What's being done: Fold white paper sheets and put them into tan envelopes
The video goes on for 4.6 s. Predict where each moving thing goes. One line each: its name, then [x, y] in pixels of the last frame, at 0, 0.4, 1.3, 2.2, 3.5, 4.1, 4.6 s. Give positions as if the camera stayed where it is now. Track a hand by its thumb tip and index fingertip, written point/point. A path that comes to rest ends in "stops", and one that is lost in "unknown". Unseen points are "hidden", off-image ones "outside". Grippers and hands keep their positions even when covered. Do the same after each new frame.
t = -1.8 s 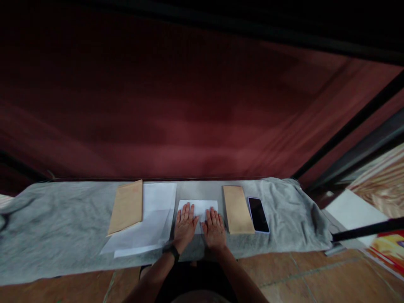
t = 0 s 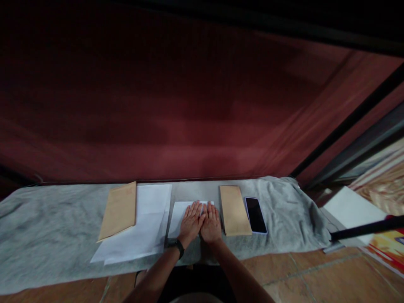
left hand: [202, 216]/[202, 205] [192, 212]/[187, 202] [186, 229]/[190, 214] [191, 234]/[193, 220] [199, 218]/[200, 207] [189, 217]/[187, 205] [188, 216]/[185, 205]
right hand: [204, 217]/[205, 206] [201, 218]/[205, 205] [190, 223]/[190, 212] [202, 231]/[205, 217] [199, 237]/[202, 223] [196, 224]/[198, 212] [199, 216]/[203, 205]

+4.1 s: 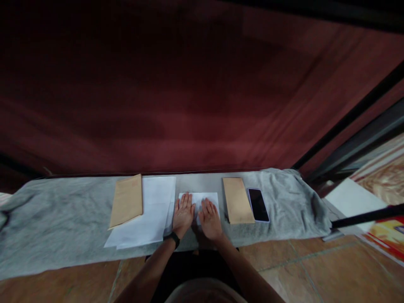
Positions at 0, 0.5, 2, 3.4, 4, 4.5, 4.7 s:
left hand: [193, 207]/[191, 196] [193, 206]/[189, 195] [192, 220]/[192, 208] [190, 226]/[189, 212] [191, 226]/[190, 211] [195, 212]/[198, 200] [195, 209]/[195, 198]
right hand: [201, 213]/[202, 202] [204, 206]/[206, 195] [202, 220]/[206, 207] [206, 227]/[211, 212] [209, 226]/[214, 212] [200, 212]/[200, 201] [203, 209]/[204, 198]

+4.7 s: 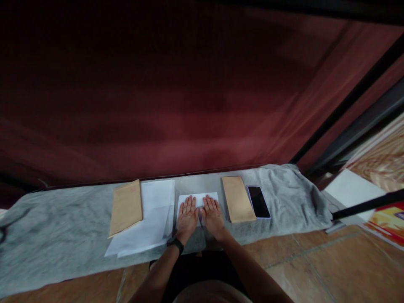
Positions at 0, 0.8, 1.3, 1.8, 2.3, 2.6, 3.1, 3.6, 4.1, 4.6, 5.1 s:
left hand: [195, 210]/[195, 199] [200, 210]/[199, 199] [197, 208]/[200, 197] [195, 205]/[194, 195] [195, 204]/[191, 195] [194, 204]/[188, 195] [192, 209]/[186, 199] [191, 217]/[185, 206] [194, 228]/[197, 213] [193, 227]/[189, 213] [193, 237]/[188, 222]
right hand: [203, 210]/[204, 199] [208, 206]/[212, 195] [201, 206]/[202, 197] [204, 204]/[206, 194] [206, 203]/[209, 193] [207, 203]/[211, 193] [208, 204]/[213, 194] [210, 211]/[213, 199] [200, 222]/[198, 211] [207, 220]/[207, 207] [214, 221]/[213, 208]

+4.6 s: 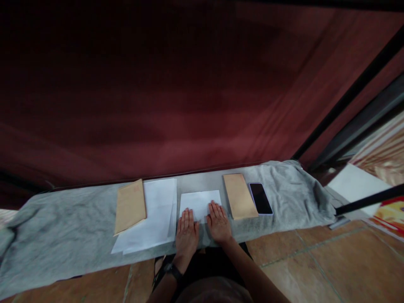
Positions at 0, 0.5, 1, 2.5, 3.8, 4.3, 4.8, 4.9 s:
left hand: [195, 225]/[191, 211] [196, 235]/[191, 219] [207, 219]/[206, 206] [196, 206]/[194, 195] [196, 221]/[192, 209] [198, 226]/[195, 213] [194, 220]/[189, 209] [193, 218]/[188, 207]
right hand: [209, 217]/[209, 205] [216, 218]/[215, 206] [217, 219]/[215, 206] [205, 201]/[206, 192] [214, 221]/[215, 208] [207, 231]/[208, 217] [213, 231]/[215, 215] [213, 231]/[215, 215]

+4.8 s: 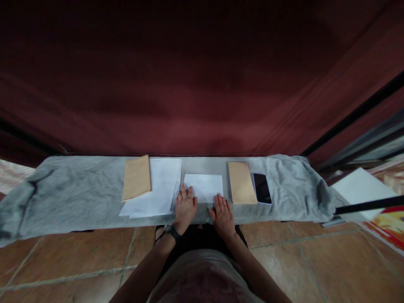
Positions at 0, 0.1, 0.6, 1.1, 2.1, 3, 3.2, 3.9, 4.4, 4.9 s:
folded white paper sheet: [203, 189] [203, 189] [204, 186] [208, 179] [206, 190] [206, 191] [206, 190] [206, 190] [205, 191] [201, 189]
left hand: [195, 199]/[191, 188] [194, 197]/[190, 186] [192, 192]/[188, 181] [193, 187]/[188, 182] [202, 198]/[205, 187] [201, 202]/[203, 191] [201, 202]/[204, 191] [204, 195]/[207, 185] [199, 182]/[201, 176] [189, 188]/[189, 190]
right hand: [212, 210]/[215, 197] [212, 210]/[215, 197] [211, 208]/[213, 193] [216, 188]/[207, 185] [210, 201]/[209, 190] [208, 199]/[208, 189] [205, 198]/[204, 189] [209, 194]/[209, 184] [210, 194]/[210, 185] [215, 204]/[209, 193]

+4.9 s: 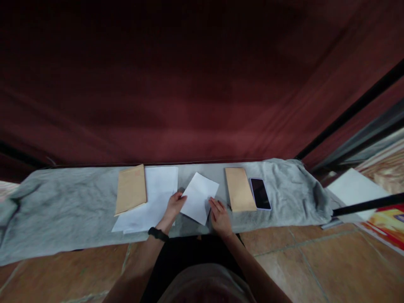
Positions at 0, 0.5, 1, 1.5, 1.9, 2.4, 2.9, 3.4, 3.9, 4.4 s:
left hand: [187, 197]/[186, 200] [181, 204]/[183, 201] [190, 199]/[190, 190] [190, 199]/[190, 190] [200, 206]/[203, 196] [200, 211]/[195, 197] [206, 209]/[206, 197] [209, 199]/[208, 188] [201, 200]/[202, 188] [203, 200]/[203, 188]
right hand: [214, 213]/[208, 201] [216, 208]/[211, 204] [216, 200]/[216, 193] [216, 202]/[216, 191] [206, 205]/[204, 196] [208, 207]/[213, 194] [212, 208]/[215, 195] [212, 208]/[214, 196] [205, 198]/[205, 189] [208, 198]/[212, 187]

